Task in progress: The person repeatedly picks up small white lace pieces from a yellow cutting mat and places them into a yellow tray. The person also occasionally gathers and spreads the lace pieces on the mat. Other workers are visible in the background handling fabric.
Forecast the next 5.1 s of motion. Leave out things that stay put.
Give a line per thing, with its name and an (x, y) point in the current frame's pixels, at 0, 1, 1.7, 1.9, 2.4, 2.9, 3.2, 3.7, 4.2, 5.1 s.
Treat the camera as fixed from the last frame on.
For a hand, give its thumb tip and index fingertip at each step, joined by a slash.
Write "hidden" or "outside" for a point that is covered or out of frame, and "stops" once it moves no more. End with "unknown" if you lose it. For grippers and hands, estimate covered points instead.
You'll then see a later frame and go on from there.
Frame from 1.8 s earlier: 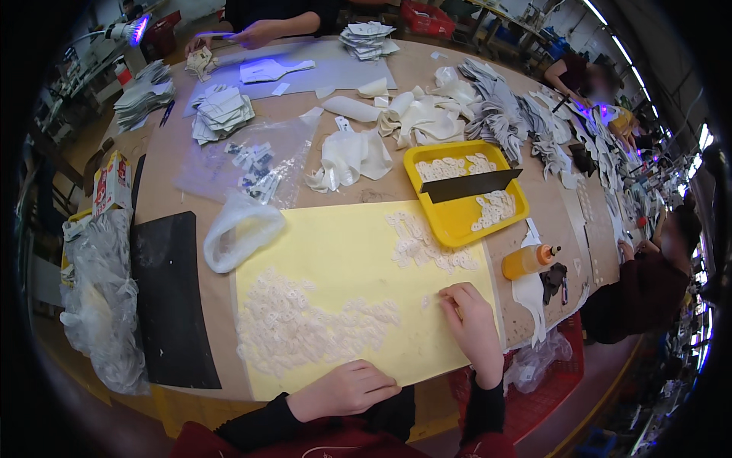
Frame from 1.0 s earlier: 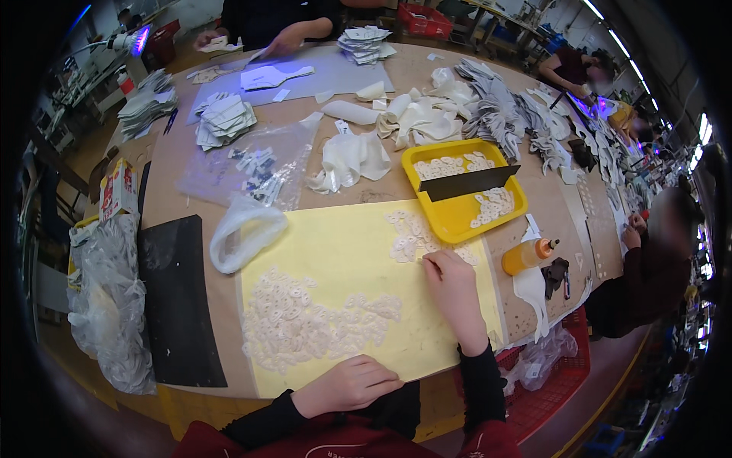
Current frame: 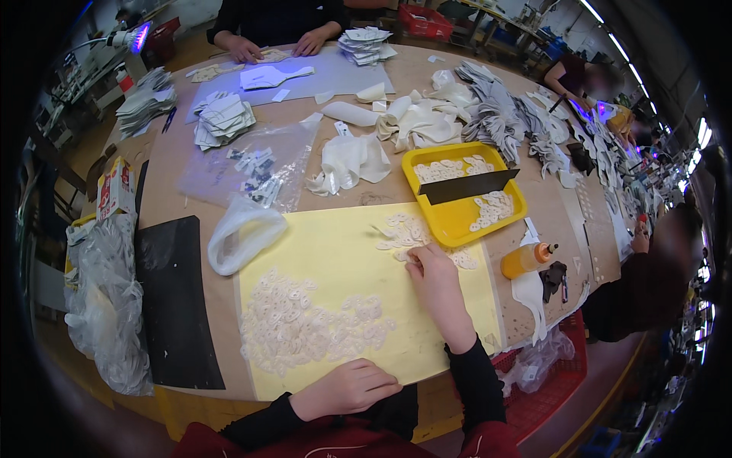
left hand: (379, 394)/(402, 385) (349, 394)/(374, 384) (347, 246)/(349, 240) (365, 294)/(371, 287) (331, 357)/(333, 348) (396, 429)/(376, 418) (400, 429)/(384, 419) (400, 425)/(391, 417) (399, 423)/(394, 417) (399, 421)/(397, 416)
right hand: (412, 267)/(414, 255) (391, 317)/(393, 310) (411, 308)/(414, 302) (407, 307)/(409, 302) (364, 326)/(377, 284) (403, 262)/(399, 245) (414, 274)/(415, 268) (391, 298)/(390, 288) (399, 272)/(400, 264) (379, 253)/(383, 246)

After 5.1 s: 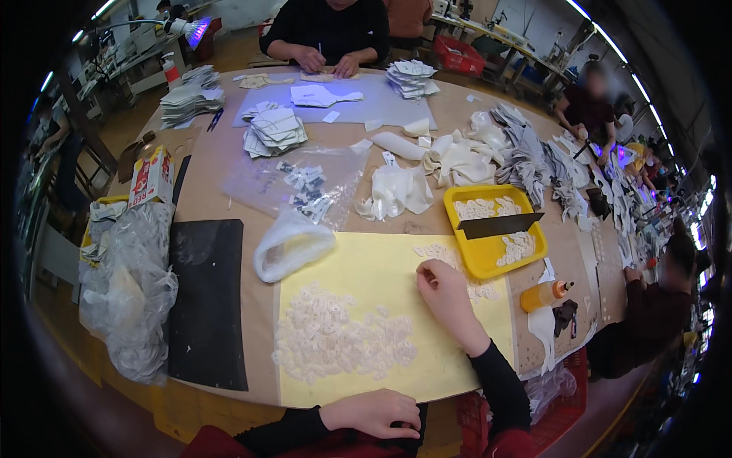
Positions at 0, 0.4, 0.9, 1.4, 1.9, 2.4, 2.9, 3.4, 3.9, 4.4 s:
large pile of white lace pieces: (335, 337) (335, 337) (335, 337) (335, 337) (335, 337) (335, 337) (335, 337) (320, 332) (330, 328) (320, 314)
left hand: (415, 435)/(412, 431) (417, 438)/(412, 432) (418, 433)/(415, 429) (417, 434)/(414, 429) (415, 433)/(414, 429) (415, 432)/(415, 428) (416, 433)/(414, 429) (413, 427)/(414, 422) (332, 379)/(302, 327) (327, 347)/(301, 306)
right hand: (415, 279)/(418, 273) (433, 303)/(435, 299) (415, 254)/(416, 247) (453, 299)/(452, 289) (432, 308)/(435, 305) (437, 292)/(437, 287) (422, 320)/(417, 306) (353, 338)/(365, 295) (353, 380)/(352, 326) (334, 336)/(333, 287)

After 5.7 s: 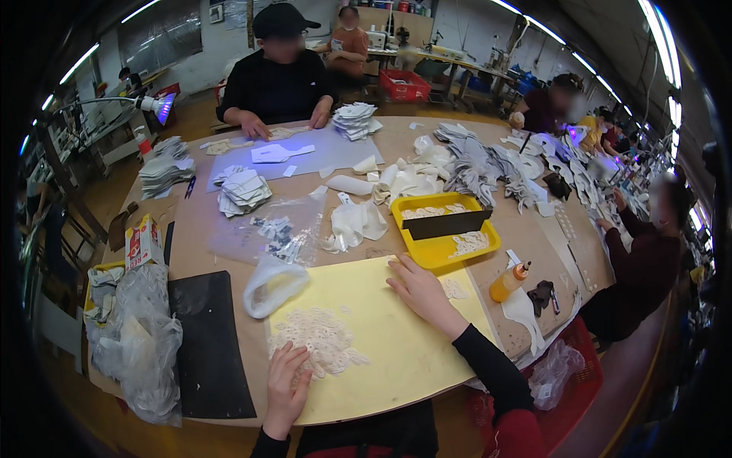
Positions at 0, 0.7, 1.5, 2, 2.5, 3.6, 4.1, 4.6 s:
small pile of white lace pieces: (446, 286) (443, 287) (427, 293) (425, 291) (413, 297) (425, 296) (418, 298) (412, 298)
left hand: (309, 371)/(307, 356) (310, 373)/(312, 361) (308, 374)/(311, 365) (310, 375)/(314, 369) (310, 378)/(313, 369) (350, 356)/(348, 332) (405, 373)/(405, 351) (391, 375)/(392, 358)
right hand: (390, 284)/(393, 263) (380, 289)/(388, 260) (405, 296)/(417, 275) (401, 294)/(415, 276) (423, 297)/(429, 289) (403, 336)/(395, 311) (420, 365)/(419, 342) (416, 369)/(416, 359)

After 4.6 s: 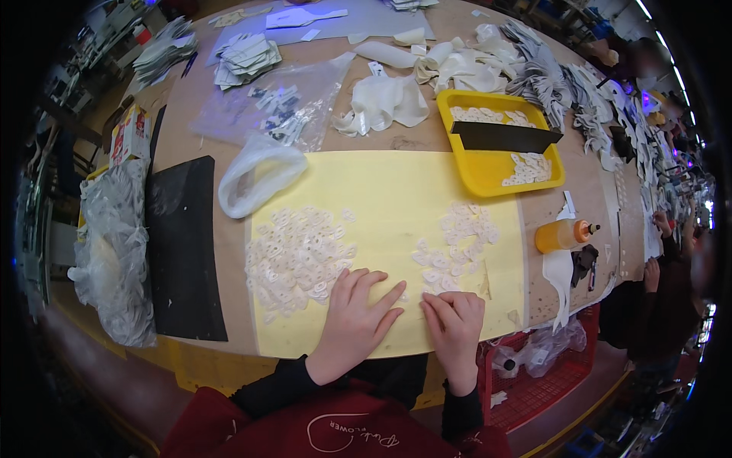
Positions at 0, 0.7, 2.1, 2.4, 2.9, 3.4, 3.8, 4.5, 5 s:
small stack of white lace pieces: hidden hidden (400, 307) (395, 308) (396, 308) (529, 130) hidden hidden hidden
left hand: (394, 310)/(400, 289) (394, 320)/(388, 310) (390, 313)/(393, 306) (377, 318)/(378, 311) (381, 317)/(383, 312) (397, 324)/(401, 315) (401, 320)/(403, 313) (404, 318)/(406, 310) (395, 315)/(398, 306)
right hand: (425, 307)/(429, 296) (429, 309)/(434, 302) (409, 284)/(411, 273) (400, 286)/(402, 274) (399, 289)/(405, 280) (527, 137)/(533, 119) (427, 264)/(432, 252) (435, 261)/(438, 254) (439, 286)/(436, 269)

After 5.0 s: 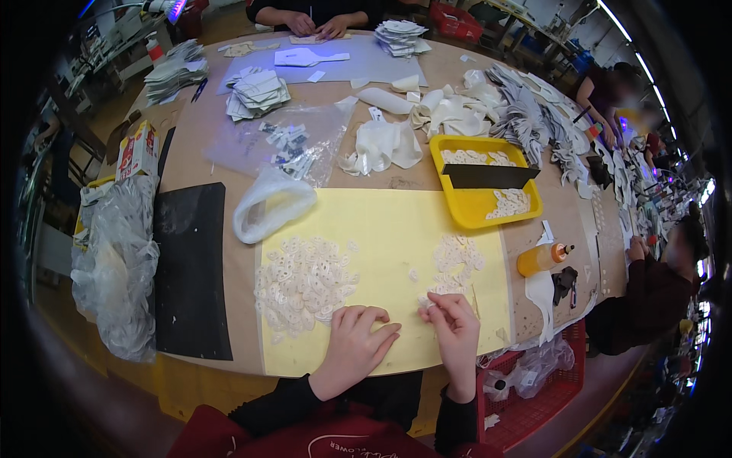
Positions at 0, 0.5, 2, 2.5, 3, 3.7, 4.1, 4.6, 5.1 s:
left hand: (392, 337)/(394, 329) (390, 337)/(391, 329) (379, 331)/(380, 313) (392, 334)/(396, 316) (373, 327)/(381, 315) (318, 345)/(311, 334) (417, 338)/(425, 324) (393, 339)/(404, 326) (380, 332)/(387, 323)
right hand: (431, 309)/(428, 294) (412, 322)/(414, 306) (401, 305)/(405, 297) (423, 305)/(427, 299) (410, 335)/(424, 307) (359, 327)/(370, 297) (437, 316)/(441, 304) (427, 320)/(433, 306) (414, 328)/(418, 314)

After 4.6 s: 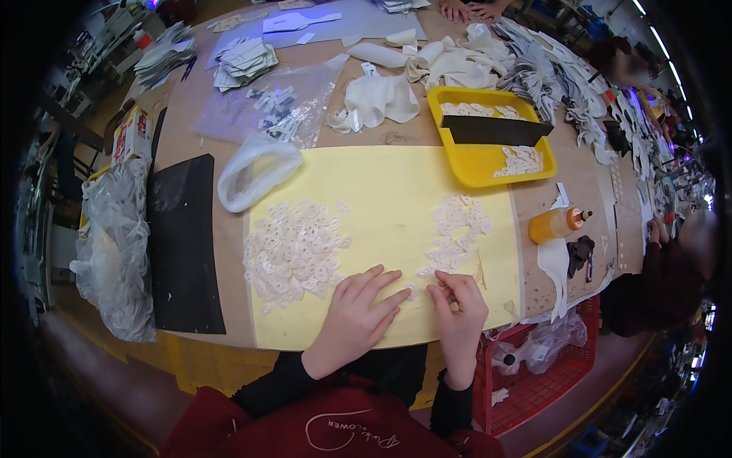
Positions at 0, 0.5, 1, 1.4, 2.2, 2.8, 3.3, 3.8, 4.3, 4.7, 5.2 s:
left hand: (392, 310)/(403, 296) (378, 303)/(385, 293) (389, 308)/(394, 298) (395, 313)/(388, 308) (392, 313)/(393, 303) (380, 306)/(385, 299) (381, 306)/(387, 298) (380, 317)/(394, 308) (391, 320)/(397, 312) (392, 318)/(397, 300) (386, 310)/(391, 295)
right hand: (429, 290)/(436, 274) (415, 298)/(419, 283) (413, 294)/(415, 277) (410, 292)/(414, 285) (481, 203)/(484, 182) (404, 291)/(407, 279) (415, 308)/(417, 292) (427, 294)/(430, 285) (407, 296)/(414, 291) (445, 264)/(452, 259) (448, 271)/(455, 261)

